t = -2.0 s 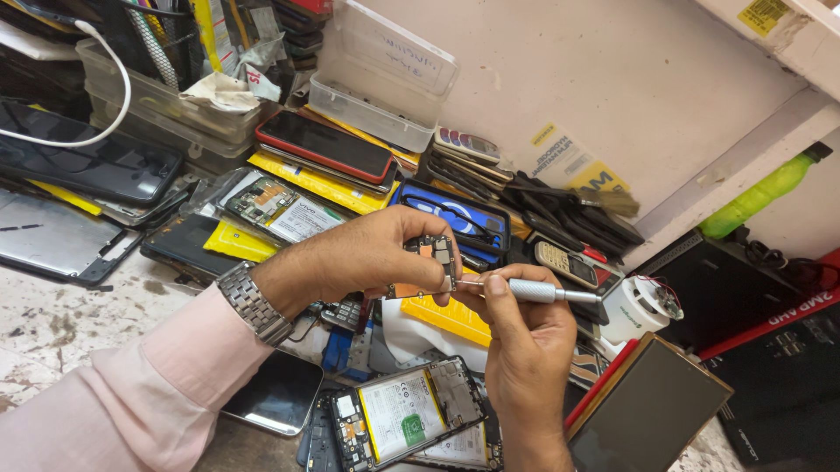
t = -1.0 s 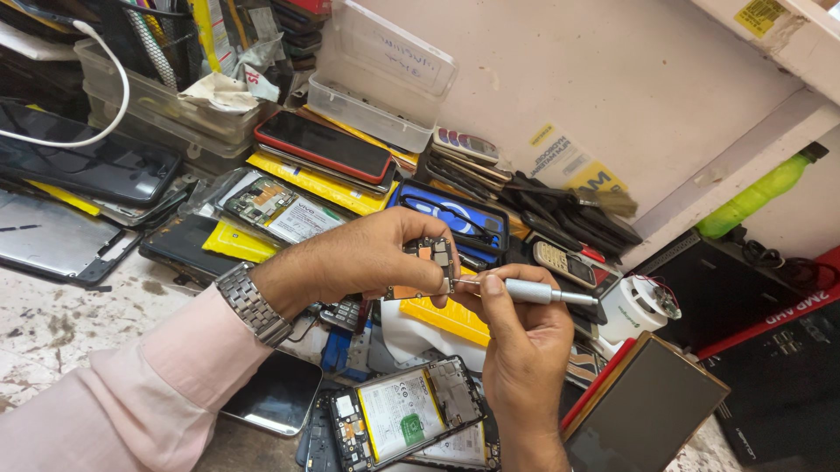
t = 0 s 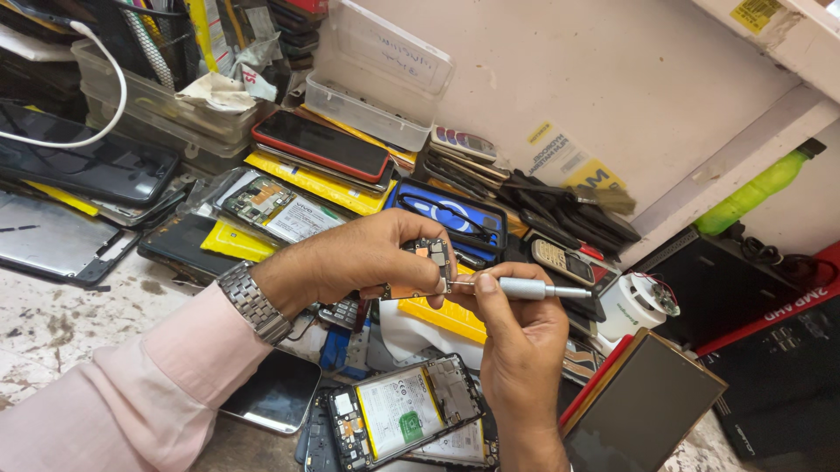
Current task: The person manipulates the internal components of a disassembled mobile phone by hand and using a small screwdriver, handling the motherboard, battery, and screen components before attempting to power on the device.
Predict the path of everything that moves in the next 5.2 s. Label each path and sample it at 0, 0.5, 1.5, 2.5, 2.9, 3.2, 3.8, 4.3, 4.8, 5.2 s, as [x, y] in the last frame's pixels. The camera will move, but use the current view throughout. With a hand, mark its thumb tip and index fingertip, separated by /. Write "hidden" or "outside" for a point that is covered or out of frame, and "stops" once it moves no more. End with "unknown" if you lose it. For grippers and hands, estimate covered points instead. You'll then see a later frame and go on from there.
silver precision screwdriver: [525, 288] [527, 289] [528, 289] [527, 290] [531, 289] [531, 289] [554, 301] [518, 414] [464, 391] [455, 388]
phone motherboard with copper foil: [424, 265] [425, 266] [426, 265] [427, 264] [427, 264] [426, 262] [429, 273] [432, 300] hidden hidden
left hand: [440, 281]/[446, 277] [440, 282]/[445, 280] [439, 282]/[447, 278] [438, 279]/[445, 278] [439, 280]/[446, 279] [439, 277]/[446, 275] [445, 284]/[455, 275] [438, 329]/[451, 295] [404, 359]/[403, 343] [389, 388]/[390, 350]
right hand: [489, 278]/[488, 274] [490, 278]/[490, 274] [490, 279]/[491, 273] [490, 280]/[489, 277] [492, 277]/[491, 274] [495, 278]/[495, 273] [518, 271]/[527, 275] [507, 412]/[499, 378] [447, 388]/[459, 368] [438, 385]/[447, 362]

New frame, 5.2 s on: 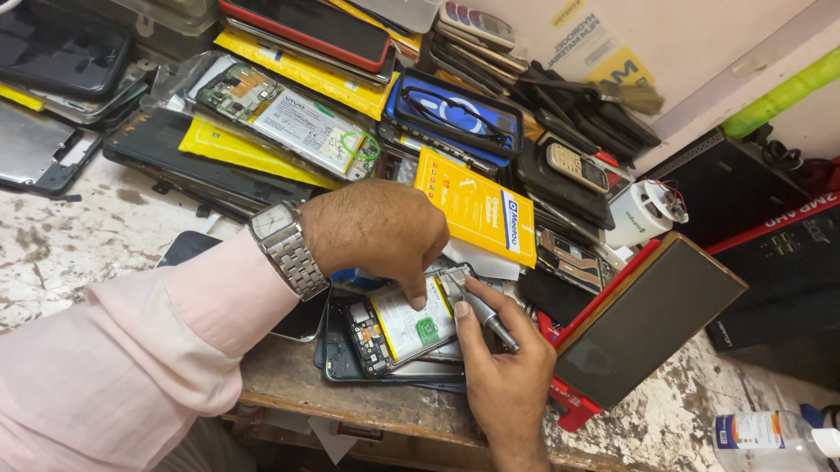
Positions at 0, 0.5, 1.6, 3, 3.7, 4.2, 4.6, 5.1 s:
silver precision screwdriver: [480, 309] [481, 308] [481, 314] [478, 309] [483, 313] [495, 323] outside [628, 407]
phone motherboard with copper foil: hidden hidden hidden hidden hidden hidden [466, 235] [497, 221]
left hand: [410, 311]/[408, 272] [422, 321]/[399, 271] [420, 312]/[406, 270] [423, 314]/[404, 271] [425, 316]/[406, 273] [427, 311]/[408, 273] [473, 260]/[493, 247] [503, 227]/[527, 191]
right hand: [463, 308]/[470, 284] [462, 307]/[469, 282] [460, 307]/[468, 283] [461, 308]/[470, 288] [463, 307]/[470, 289] [478, 315]/[488, 291] [690, 438]/[707, 421] [606, 399]/[627, 380]

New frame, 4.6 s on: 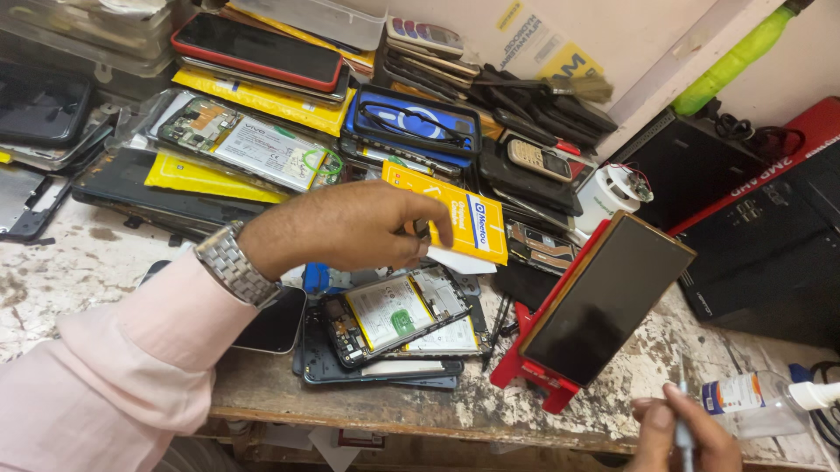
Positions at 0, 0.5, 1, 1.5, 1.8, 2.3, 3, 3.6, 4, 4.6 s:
silver precision screwdriver: [684, 433] [606, 380] hidden hidden hidden hidden hidden hidden hidden hidden
phone motherboard with copper foil: [417, 231] [443, 214] [448, 205] [465, 253] [462, 295] [475, 322] [502, 366] [527, 385] [536, 372] [551, 379]
opened Oppo phone frame with battery: [392, 312] [392, 312] [392, 312] [392, 312] [392, 312] [392, 312] [408, 304] [412, 301] [426, 291] [448, 273]
left hand: [426, 253]/[446, 239] [447, 218]/[470, 183] [450, 203]/[468, 179] [457, 276]/[502, 207] [454, 323]/[507, 254] [439, 317]/[423, 259] [414, 341]/[399, 270] [415, 338]/[406, 272] [430, 337]/[448, 263] [474, 275]/[479, 230]
right hand: [655, 399]/[669, 380] [584, 375]/[602, 355] [577, 379]/[598, 363] [569, 369]/[586, 354] [502, 321]/[520, 274] [500, 341]/[507, 324] [523, 391]/[529, 351] [545, 399]/[550, 376] [551, 402]/[563, 357] [570, 403]/[584, 378]

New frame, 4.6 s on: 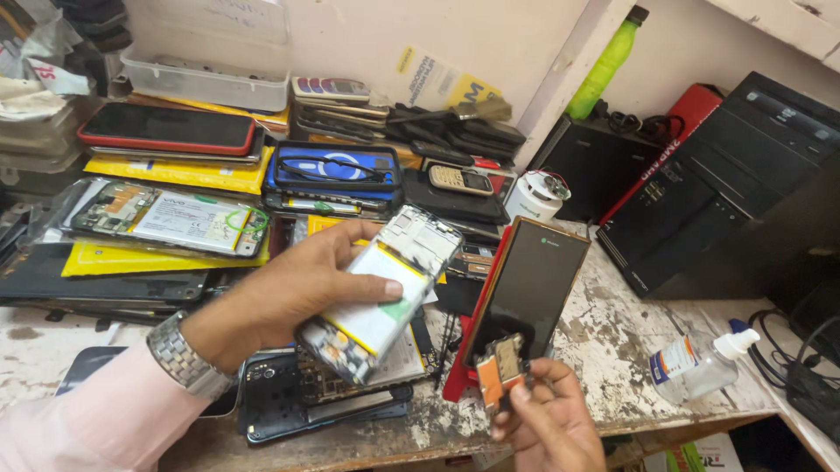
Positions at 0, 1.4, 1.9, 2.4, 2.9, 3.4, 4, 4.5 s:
phone motherboard with copper foil: [500, 372] [453, 266] [465, 265] [489, 293] [493, 284] [499, 255] [451, 271] [439, 287]
opened Oppo phone frame with battery: [381, 294] [389, 319] [387, 320] [386, 320] [387, 321] [387, 323] [384, 331] [382, 332]
left hand: [395, 291]/[399, 248] [406, 329]/[418, 289] [408, 328]/[417, 291] [408, 327]/[418, 282] [405, 328]/[417, 286] [407, 331]/[418, 286] [404, 341]/[416, 281] [403, 339]/[409, 273]
right hand: [519, 391]/[529, 365] [493, 271]/[487, 253] [494, 278]/[487, 254] [518, 298]/[515, 280] [521, 294]/[514, 263] [530, 276]/[525, 241] [475, 287]/[467, 243] [466, 297]/[449, 253]

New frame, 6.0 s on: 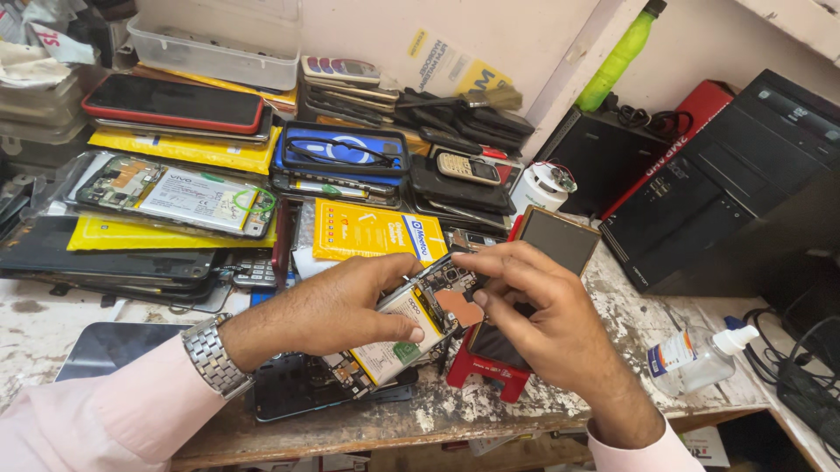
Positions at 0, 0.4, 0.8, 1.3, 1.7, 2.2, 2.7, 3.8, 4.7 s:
phone motherboard with copper foil: [454, 292] [450, 293] [445, 290] [442, 286] [449, 289] [450, 293] [446, 287] [446, 266] [445, 264]
opened Oppo phone frame with battery: [398, 330] [396, 329] [396, 333] [393, 334] [395, 331] [395, 333] [395, 330] [408, 318] [410, 317]
left hand: [416, 338]/[423, 283] [415, 339]/[425, 280] [423, 325]/[426, 280] [418, 286]/[423, 282] [414, 284]/[426, 285] [421, 278]/[432, 288] [425, 284]/[421, 299] [416, 279]/[432, 275] [415, 280]/[432, 273]
right hand: [482, 298]/[457, 259] [480, 297]/[453, 259] [469, 299]/[455, 258] [453, 297]/[447, 255] [475, 278]/[463, 256] [467, 283]/[460, 267] [462, 274]/[457, 261] [470, 290]/[468, 247] [469, 288]/[468, 246]

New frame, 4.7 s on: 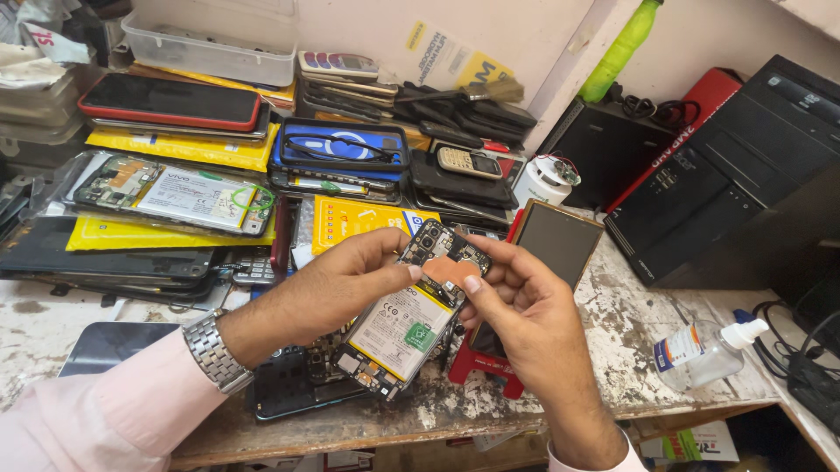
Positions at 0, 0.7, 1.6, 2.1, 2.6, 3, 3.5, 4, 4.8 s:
left hand: [414, 274]/[431, 267] [413, 278]/[435, 264] [410, 259]/[429, 262] [408, 256]/[429, 258] [409, 257]/[433, 257] [410, 259]/[431, 262] [414, 261]/[432, 252] [412, 258]/[429, 256] [407, 256]/[421, 259]
right hand: [469, 282]/[468, 240] [478, 271]/[484, 236] [483, 286]/[490, 254] [479, 291]/[486, 254] [484, 285]/[489, 254] [484, 273]/[492, 259] [494, 259]/[499, 255] [498, 260]/[508, 254] [498, 269]/[504, 265]

